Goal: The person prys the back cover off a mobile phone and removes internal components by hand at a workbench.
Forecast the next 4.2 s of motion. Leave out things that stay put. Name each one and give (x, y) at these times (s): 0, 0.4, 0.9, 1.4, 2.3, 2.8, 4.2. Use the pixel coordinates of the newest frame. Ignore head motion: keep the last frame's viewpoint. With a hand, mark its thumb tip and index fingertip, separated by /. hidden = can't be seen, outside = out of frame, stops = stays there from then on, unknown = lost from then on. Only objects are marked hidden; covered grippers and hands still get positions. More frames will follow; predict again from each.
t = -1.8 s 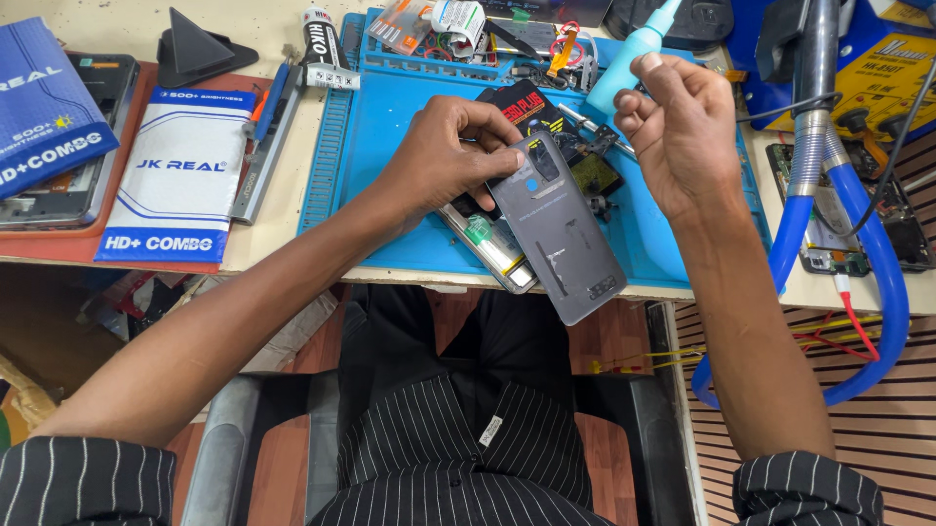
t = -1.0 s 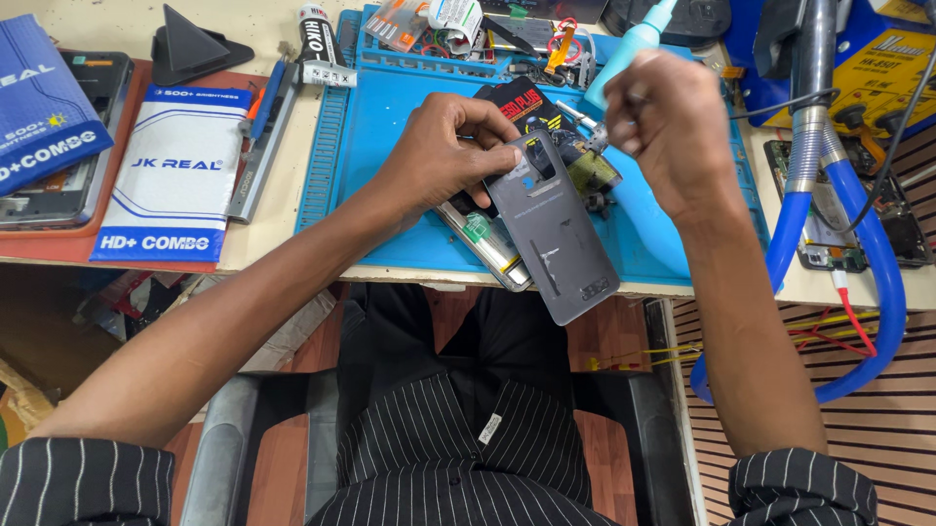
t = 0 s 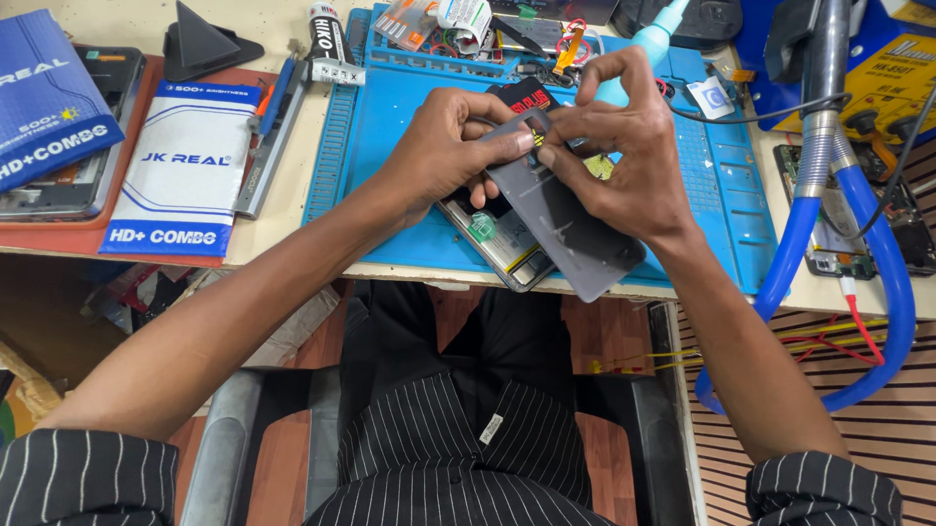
grey phone back cover: (563, 210) (553, 210) (544, 202) (548, 207) (547, 216) (555, 209) (549, 201)
left hand: (527, 138)/(525, 144) (528, 138)/(525, 143) (534, 163)/(542, 131) (536, 151)/(546, 106) (541, 174)/(555, 110) (544, 155)/(556, 109) (527, 132)/(548, 98)
right hand: (541, 150)/(549, 141) (603, 86)/(597, 113) (559, 148)/(559, 138) (556, 151)/(551, 138) (553, 163)/(548, 146) (562, 153)/(552, 139) (553, 142)/(541, 121)

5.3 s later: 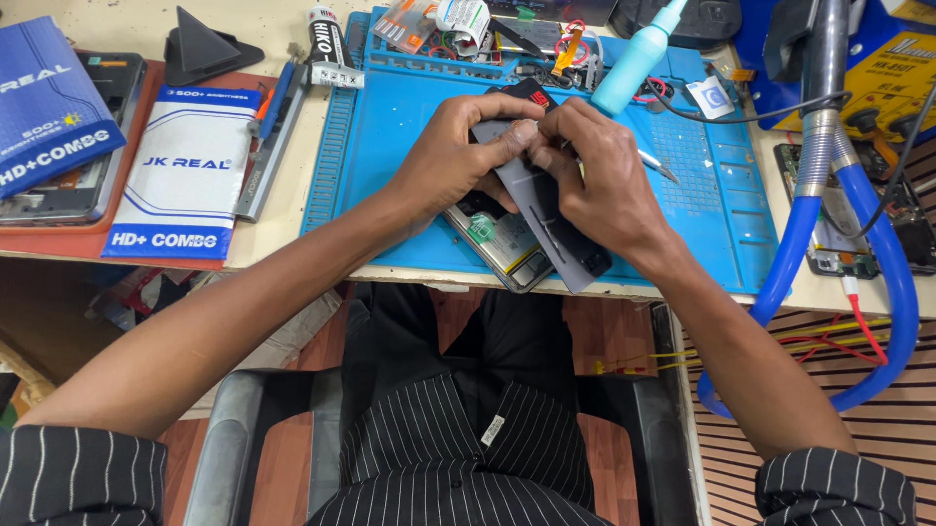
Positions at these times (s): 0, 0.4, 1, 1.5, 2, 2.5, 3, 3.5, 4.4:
left hand: (534, 126)/(545, 117) (523, 132)/(540, 122) (519, 158)/(539, 126) (509, 146)/(535, 105) (513, 149)/(542, 104) (516, 142)/(526, 139) (517, 144)/(532, 156) (512, 146)/(545, 150) (520, 151)/(524, 155)
right hand: (539, 152)/(543, 142) (544, 142)/(547, 150) (594, 96)/(592, 136) (535, 172)/(529, 151) (540, 171)/(550, 154) (546, 160)/(548, 156) (548, 151)/(550, 154) (554, 138)/(552, 146) (571, 116)/(556, 131)

